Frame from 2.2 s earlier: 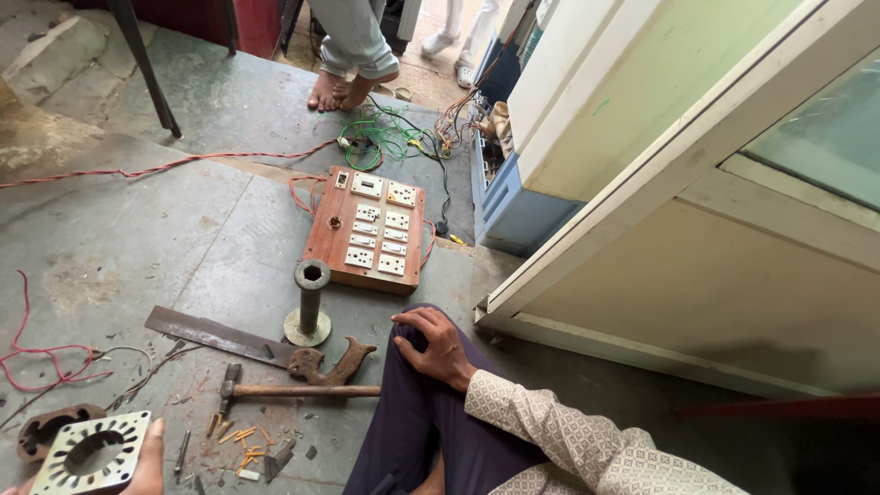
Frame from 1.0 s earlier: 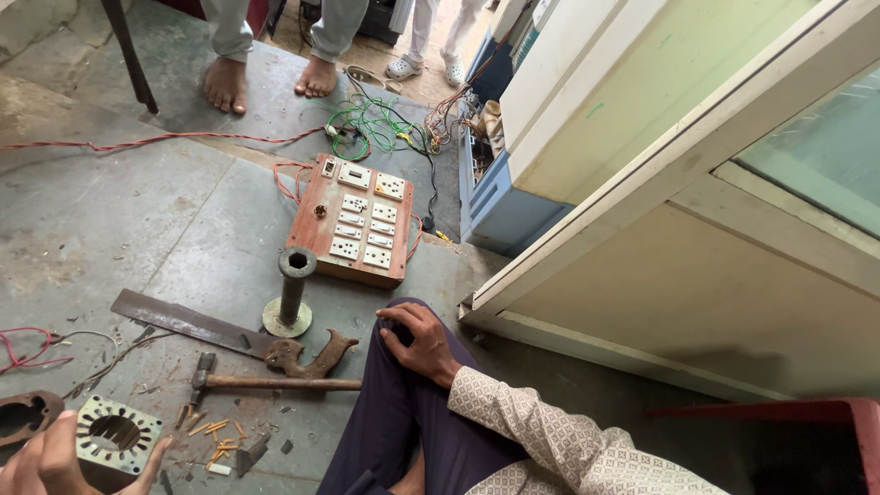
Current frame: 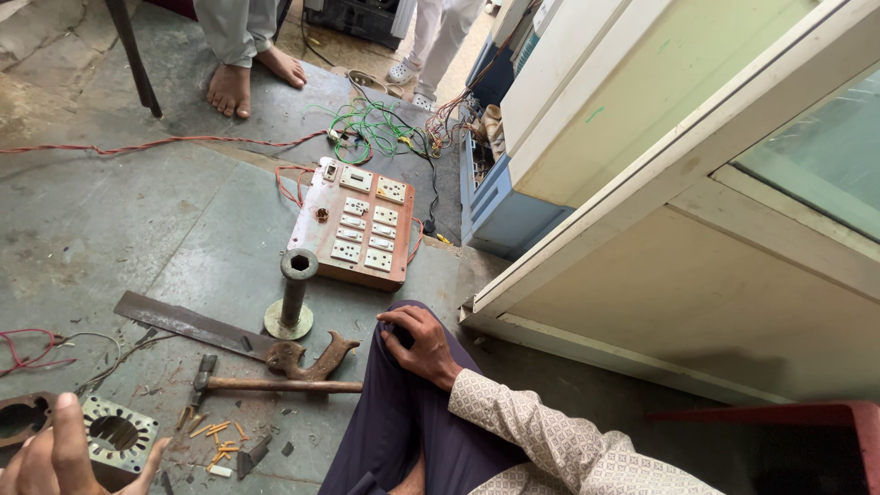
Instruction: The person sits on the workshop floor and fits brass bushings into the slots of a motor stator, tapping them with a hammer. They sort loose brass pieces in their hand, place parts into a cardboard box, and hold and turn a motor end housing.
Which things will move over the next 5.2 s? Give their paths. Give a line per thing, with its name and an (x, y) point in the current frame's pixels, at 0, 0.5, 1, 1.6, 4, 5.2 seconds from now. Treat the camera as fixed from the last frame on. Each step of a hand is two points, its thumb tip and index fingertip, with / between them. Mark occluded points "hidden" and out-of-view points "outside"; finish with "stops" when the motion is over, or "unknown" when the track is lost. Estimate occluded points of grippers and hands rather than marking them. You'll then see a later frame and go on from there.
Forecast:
square slotted metal stator core: (116, 437) (111, 434) (109, 433) (43, 454) hidden (28, 460)
left hand: (144, 445)/(74, 400) (141, 441)/(67, 404) (147, 432)/(54, 410) (135, 444)/(51, 425) (64, 383)/(64, 386) outside

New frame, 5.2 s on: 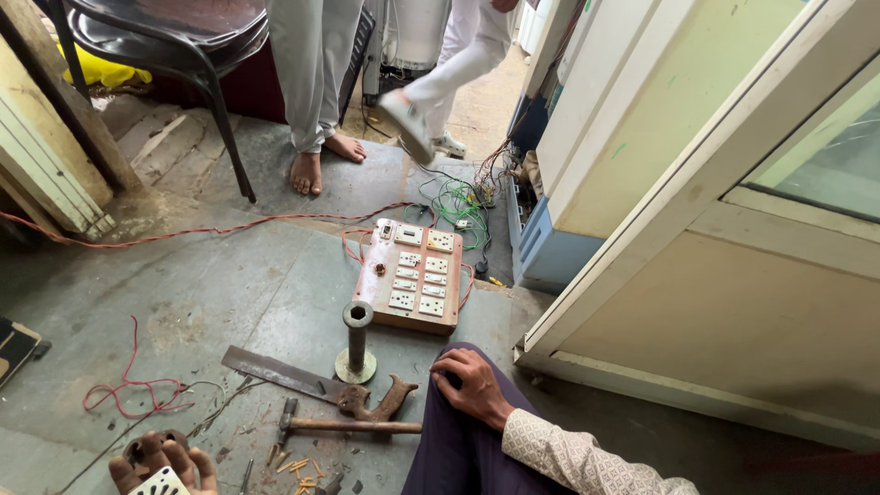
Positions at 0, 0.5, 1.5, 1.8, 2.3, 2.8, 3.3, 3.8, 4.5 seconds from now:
square slotted metal stator core: (162, 485) outside outside stops
left hand: (111, 470)/(132, 454) (106, 479)/(121, 470) outside outside outside outside/(131, 494) outside outside outside/(138, 492)

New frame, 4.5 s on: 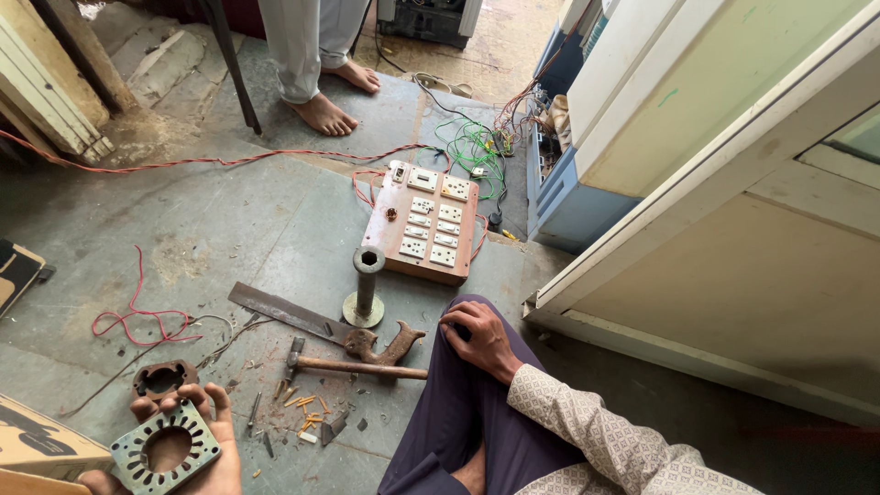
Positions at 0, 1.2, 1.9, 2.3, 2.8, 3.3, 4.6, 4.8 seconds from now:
square slotted metal stator core: (166, 450) (168, 450) (166, 451) (163, 460) (160, 465) (193, 444) (214, 436) (212, 449)
left hand: (78, 486)/(148, 421) (80, 486)/(151, 420) (85, 489)/(154, 423) outside/(149, 432) (87, 484)/(117, 407) outside/(155, 389) (107, 490)/(180, 379) outside/(174, 379)

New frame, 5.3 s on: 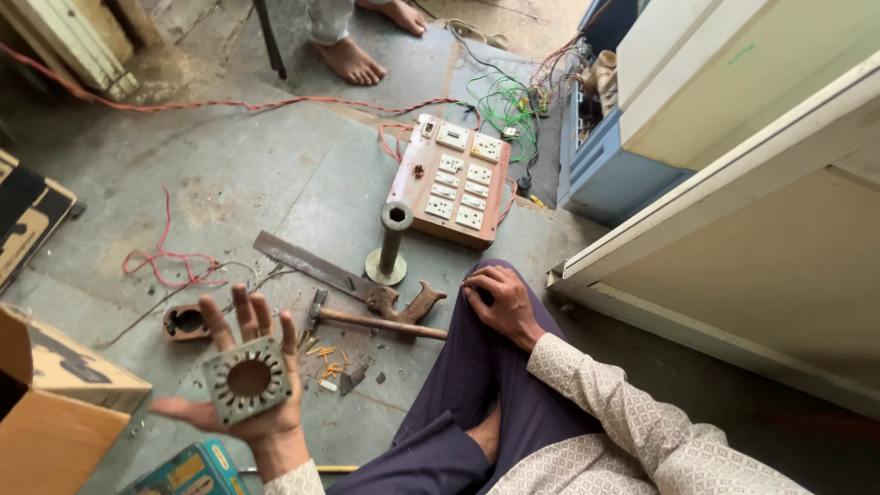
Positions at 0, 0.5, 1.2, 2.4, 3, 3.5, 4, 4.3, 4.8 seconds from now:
square slotted metal stator core: (247, 380) (263, 362) (276, 356) (266, 339) (272, 333) (260, 334) (262, 346) (255, 371) (261, 371)
left hand: (149, 411)/(210, 302) (171, 398)/(237, 297) (223, 355)/(259, 336) (245, 328)/(245, 330) (236, 340)/(254, 319) (222, 337)/(244, 317) (209, 347)/(253, 330) (212, 345)/(255, 348) (226, 350)/(258, 355)

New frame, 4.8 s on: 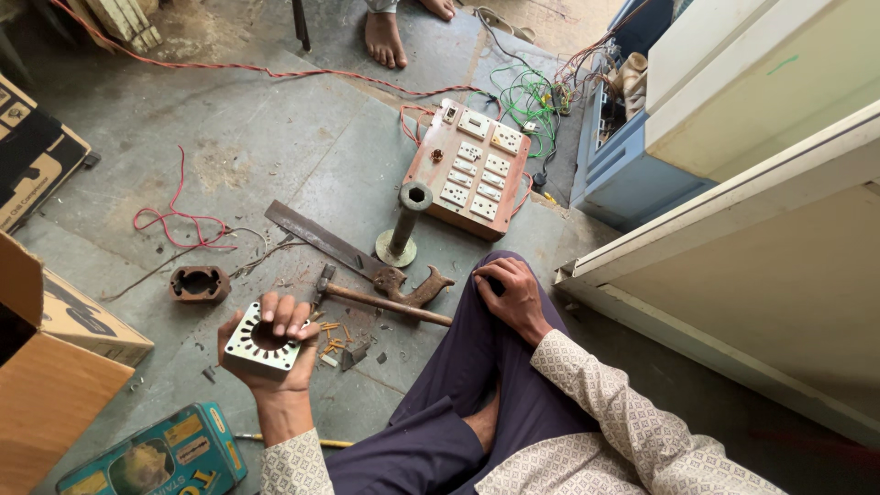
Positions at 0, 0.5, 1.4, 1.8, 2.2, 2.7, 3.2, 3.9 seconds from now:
square slotted metal stator core: (267, 340) (239, 358) (225, 355) (227, 357) (227, 358) (217, 362) (233, 373) (235, 374)
left hand: (234, 314)/(265, 323) (201, 330)/(238, 347) (201, 348)/(226, 331) (204, 358)/(227, 341) (206, 361)/(224, 340) (199, 361)/(213, 340) (216, 373)/(232, 354) (224, 369)/(231, 354)

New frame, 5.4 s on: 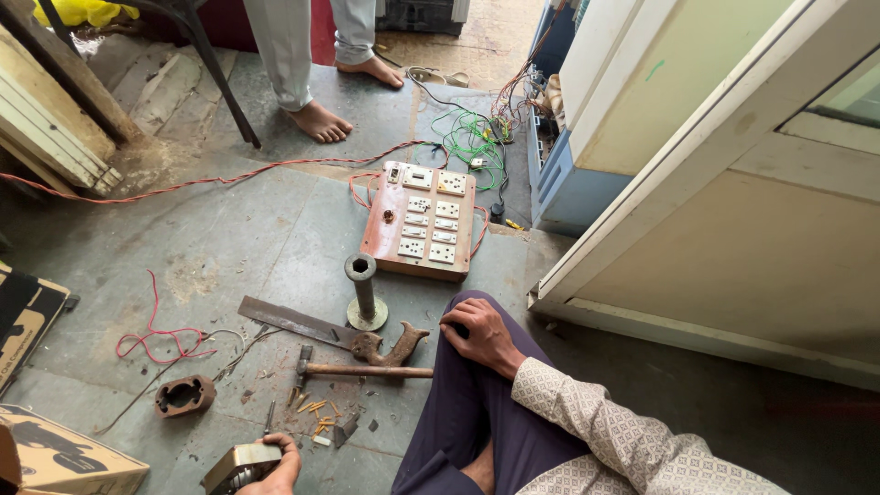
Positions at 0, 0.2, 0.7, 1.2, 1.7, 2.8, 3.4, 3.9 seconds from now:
square slotted metal stator core: (241, 467) (240, 467) (251, 460) (250, 460) (251, 457) (240, 441) (244, 462) (250, 454)
left hand: (226, 463)/(232, 444) (224, 463)/(230, 445) (232, 455)/(239, 438) (229, 465)/(241, 440) (237, 444)/(243, 429) (209, 450)/(234, 428) (232, 428)/(233, 425) (237, 418)/(238, 420)

